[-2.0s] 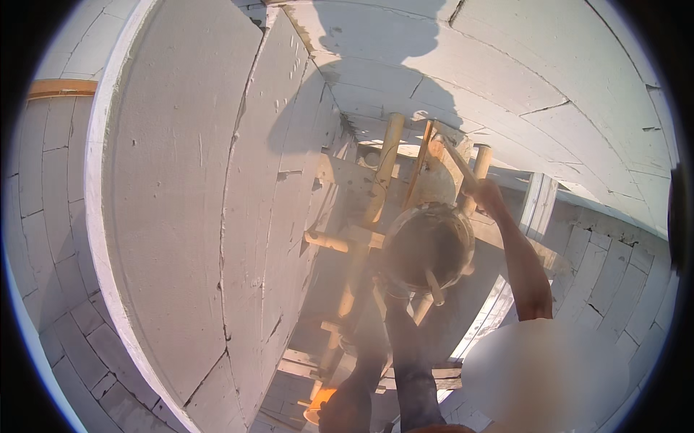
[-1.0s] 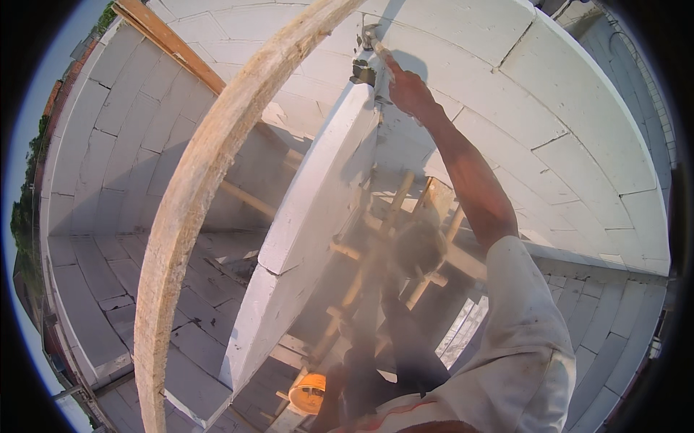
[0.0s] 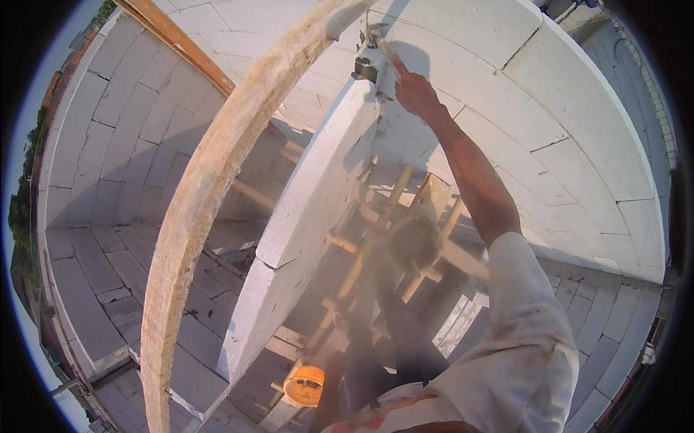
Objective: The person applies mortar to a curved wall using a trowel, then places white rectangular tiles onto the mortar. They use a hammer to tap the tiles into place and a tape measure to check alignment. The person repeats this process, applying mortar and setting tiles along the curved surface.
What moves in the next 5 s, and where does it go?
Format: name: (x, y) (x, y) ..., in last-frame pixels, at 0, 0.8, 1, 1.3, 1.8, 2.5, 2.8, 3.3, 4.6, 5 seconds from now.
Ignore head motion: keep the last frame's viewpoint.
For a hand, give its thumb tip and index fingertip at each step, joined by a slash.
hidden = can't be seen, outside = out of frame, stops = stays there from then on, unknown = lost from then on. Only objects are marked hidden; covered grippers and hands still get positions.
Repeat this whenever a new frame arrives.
claw hammer with wooden handle: (387, 54) (372, 49) (387, 54) (389, 43) (384, 54) (378, 49) (385, 61) (400, 40) hidden (307, 55)
left hand: (344, 356)/(343, 355) (346, 354)/(344, 354) (346, 352)/(345, 353) (349, 352)/(347, 350) (350, 352)/(349, 351) (348, 348)/(348, 349) (349, 351)/(348, 353) (347, 351)/(346, 348) (350, 329)/(342, 318) (319, 192)/(291, 159)
right hand: (397, 76)/(398, 47) (389, 74)/(385, 47) (400, 74)/(397, 48) (391, 71)/(393, 41) (395, 78)/(397, 51) (390, 71)/(389, 43) (398, 83)/(398, 58) (396, 60)/(403, 32) (338, 53)/(334, 48) (324, 47)/(312, 48)

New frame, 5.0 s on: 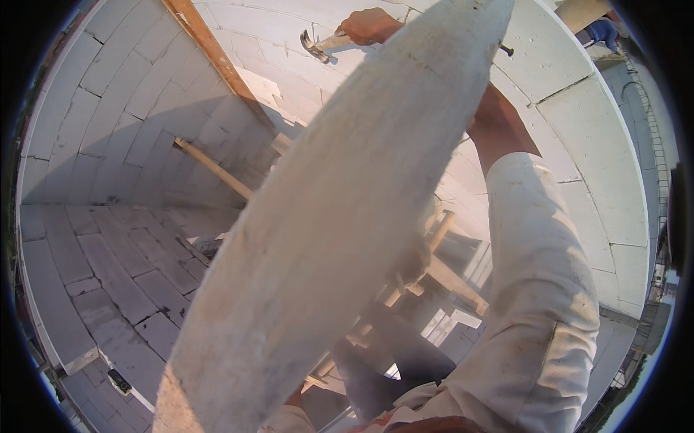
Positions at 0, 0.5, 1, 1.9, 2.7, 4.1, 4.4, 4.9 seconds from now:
claw hammer with wooden handle: (334, 42) (354, 53) (381, 36) (430, 72) (423, 82) (348, 58) (372, 64) (437, 57)
left hand: (325, 200)/(301, 159) (328, 198)/(310, 156) (327, 197)/(311, 153) (326, 196)/(313, 150) (330, 200)/(314, 156) (320, 202)/(303, 157) (331, 197)/(318, 152) (325, 201)/(308, 155)
right hand: (356, 38)/(341, 36) (375, 52)/(368, 49) (406, 68)/(405, 44) (433, 106)/(437, 79) (428, 111)/(430, 81) (357, 52)/(349, 43) (382, 56)/(370, 47) (430, 72)/(439, 36)

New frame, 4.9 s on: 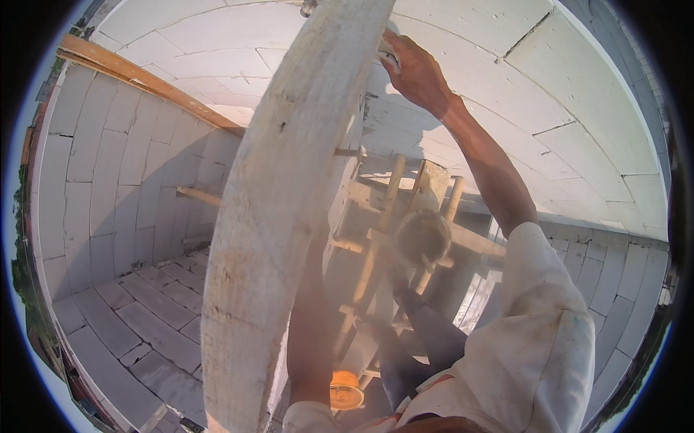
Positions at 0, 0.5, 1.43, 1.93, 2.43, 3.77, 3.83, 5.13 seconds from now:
claw hammer with wooden handle: (382, 45) (388, 53) (368, 53) (345, 63) (326, 72) (377, 72) (379, 72) (413, 208)
right hand: (381, 62)/(375, 24) (403, 87)/(395, 62) (380, 68)/(371, 48) (322, 64)/(313, 59) (327, 69)/(314, 61) (400, 98)/(389, 70) (398, 97)/(387, 69) (404, 236)/(409, 222)

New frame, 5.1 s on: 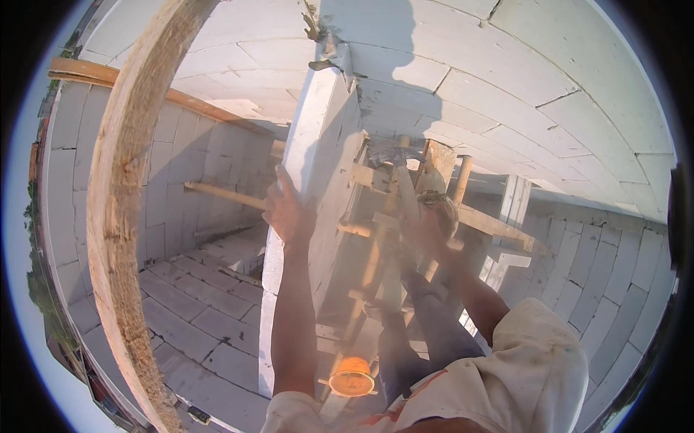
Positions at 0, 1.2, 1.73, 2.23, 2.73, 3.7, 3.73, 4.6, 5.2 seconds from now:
claw hammer with wooden handle: (407, 189) (371, 95) (373, 92) (365, 97) (419, 151) hidden hidden hidden hidden
left hand: (312, 201)/(277, 167) (309, 201)/(278, 168) (310, 203)/(277, 167) (312, 202)/(279, 166) (311, 206)/(273, 180) (371, 326)/(361, 314) (372, 325)/(361, 314) (379, 317)/(378, 313) (406, 246)/(412, 243)
right hand: (398, 219)/(404, 204) (358, 103)/(366, 94) (359, 101)/(365, 93) (357, 108)/(362, 101) (415, 287)/(416, 286) (544, 272)/(562, 246) (570, 251)/(590, 223) unknown

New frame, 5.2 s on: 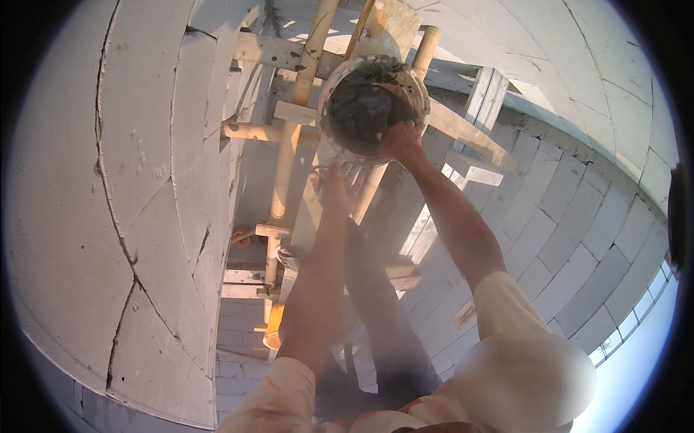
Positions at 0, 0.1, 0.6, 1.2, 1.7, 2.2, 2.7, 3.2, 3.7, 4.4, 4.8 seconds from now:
mortar-crusted bucket: (373, 109) (371, 107) (314, 325) outside outside outside outside outside outside outside outside
mason's trowel: (380, 121) (388, 130) (357, 248) outside outside outside outside (205, 432) (152, 398) outside outside
left hand: (334, 158)/(344, 152) (335, 155)/(346, 147) (277, 326)/(282, 306) outside outside outside outside outside outside outside outside
right hand: (383, 143)/(389, 138) (391, 141)/(396, 133) (392, 295)/(395, 269) (308, 432)/(297, 427) outside outside outside/(290, 431) outside/(220, 425) (177, 404)/(165, 395) outside outside

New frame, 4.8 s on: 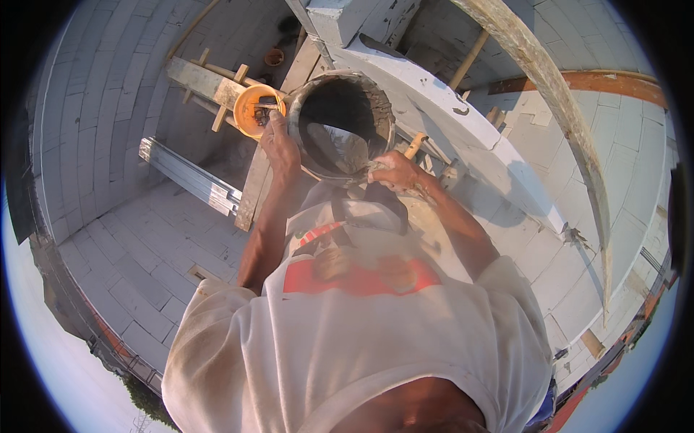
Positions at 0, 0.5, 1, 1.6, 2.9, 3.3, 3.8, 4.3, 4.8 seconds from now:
mortar-crusted bucket: (340, 126) (312, 135) (301, 128) (326, 128) (344, 146) (355, 143) (380, 143) (374, 148) (336, 150)
mason's trowel: (347, 153) (440, 105) (384, 79) (349, 128) (465, 117) (462, 134) (384, 160) (388, 162) (480, 143)
left hand: (275, 112)/(293, 118) (244, 133)/(267, 140) (233, 134)/(254, 140) (267, 108)/(282, 119) (277, 134)/(297, 136) (289, 123)/(305, 129) (322, 111)/(329, 128) (307, 128)/(323, 138) (270, 146)/(285, 145)
right hand: (375, 176)/(377, 179) (416, 129)/(426, 124) (376, 110)/(385, 104) (367, 151)/(366, 146) (465, 148)/(469, 144) (464, 172)/(470, 165) (397, 181)/(396, 179) (405, 200)/(405, 192) (456, 171)/(463, 167)

